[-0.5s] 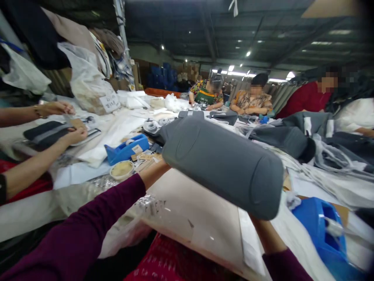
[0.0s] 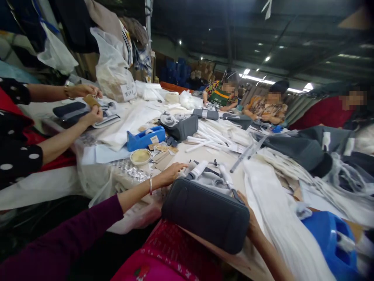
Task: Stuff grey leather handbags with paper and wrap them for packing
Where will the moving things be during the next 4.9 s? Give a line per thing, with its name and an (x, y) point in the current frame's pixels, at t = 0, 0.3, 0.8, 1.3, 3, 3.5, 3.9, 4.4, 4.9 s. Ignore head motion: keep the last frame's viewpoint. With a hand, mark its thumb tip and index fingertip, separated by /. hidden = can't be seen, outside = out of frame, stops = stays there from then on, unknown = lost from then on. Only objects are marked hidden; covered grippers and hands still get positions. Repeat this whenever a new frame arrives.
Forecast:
grey handbag with wrapped handles: (206, 207) (208, 212) (205, 199) (207, 205) (194, 190) (205, 194) (203, 198) (203, 204) (208, 207)
left hand: (183, 178)/(189, 169) (188, 178)/(190, 168) (186, 164)/(189, 163) (214, 207)/(218, 191) (169, 175)/(173, 177) (184, 193)/(179, 171) (187, 191)/(184, 177) (191, 190)/(184, 175) (189, 186)/(184, 176)

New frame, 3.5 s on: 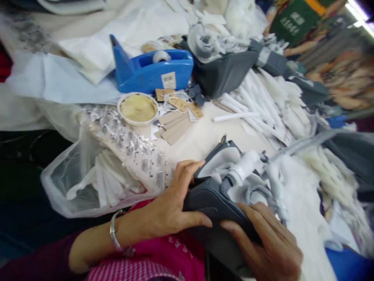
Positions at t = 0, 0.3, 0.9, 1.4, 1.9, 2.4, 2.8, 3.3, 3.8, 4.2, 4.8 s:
grey handbag with wrapped handles: (234, 207) (251, 223) (251, 235) (260, 243) (254, 236) (237, 223) (229, 217) (230, 217) (221, 195) (224, 195) (236, 223)
rolled white paper stick: (234, 117) (234, 117) (234, 117) (234, 117) (234, 117) (234, 117) (234, 117) (234, 117) (234, 117) (230, 116) (297, 242)
left hand: (215, 228)/(206, 165) (218, 216)/(212, 176) (229, 222)/(214, 173) (227, 212)/(213, 177) (246, 202)/(222, 190) (239, 189)/(224, 174) (253, 170)/(237, 165) (252, 222)/(250, 207) (233, 208)/(234, 203) (239, 215)/(243, 199) (252, 224)/(259, 213)
right hand: (226, 222)/(232, 209) (246, 228)/(250, 217) (286, 275)/(281, 246) (298, 255)/(311, 227) (292, 233)/(297, 215) (273, 223)/(280, 205) (272, 223)/(266, 199) (270, 223)/(270, 196) (269, 203)/(261, 193) (254, 112)/(245, 109) outside/(319, 267)

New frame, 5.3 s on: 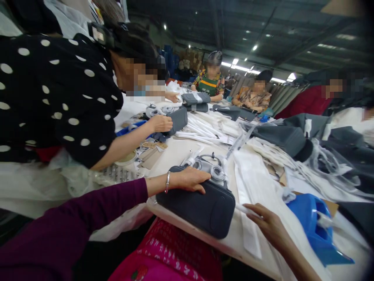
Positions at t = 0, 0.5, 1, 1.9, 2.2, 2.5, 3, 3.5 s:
grey handbag with wrapped handles: (198, 200) (199, 203) (198, 204) (198, 194) (200, 196) (200, 191) (198, 192) (201, 190)
rolled white paper stick: (244, 209) (237, 200) hidden hidden hidden hidden hidden hidden
left hand: (205, 195)/(207, 185) (205, 197)/(205, 186) (205, 196)/(204, 183) (208, 156)/(212, 155) (207, 154)/(208, 152) (200, 149)/(200, 149) (204, 153)/(202, 149) (203, 152)/(205, 150)
right hand: (247, 213)/(242, 208) (231, 205)/(228, 202) (226, 201)/(230, 188) (209, 181)/(203, 180) stops

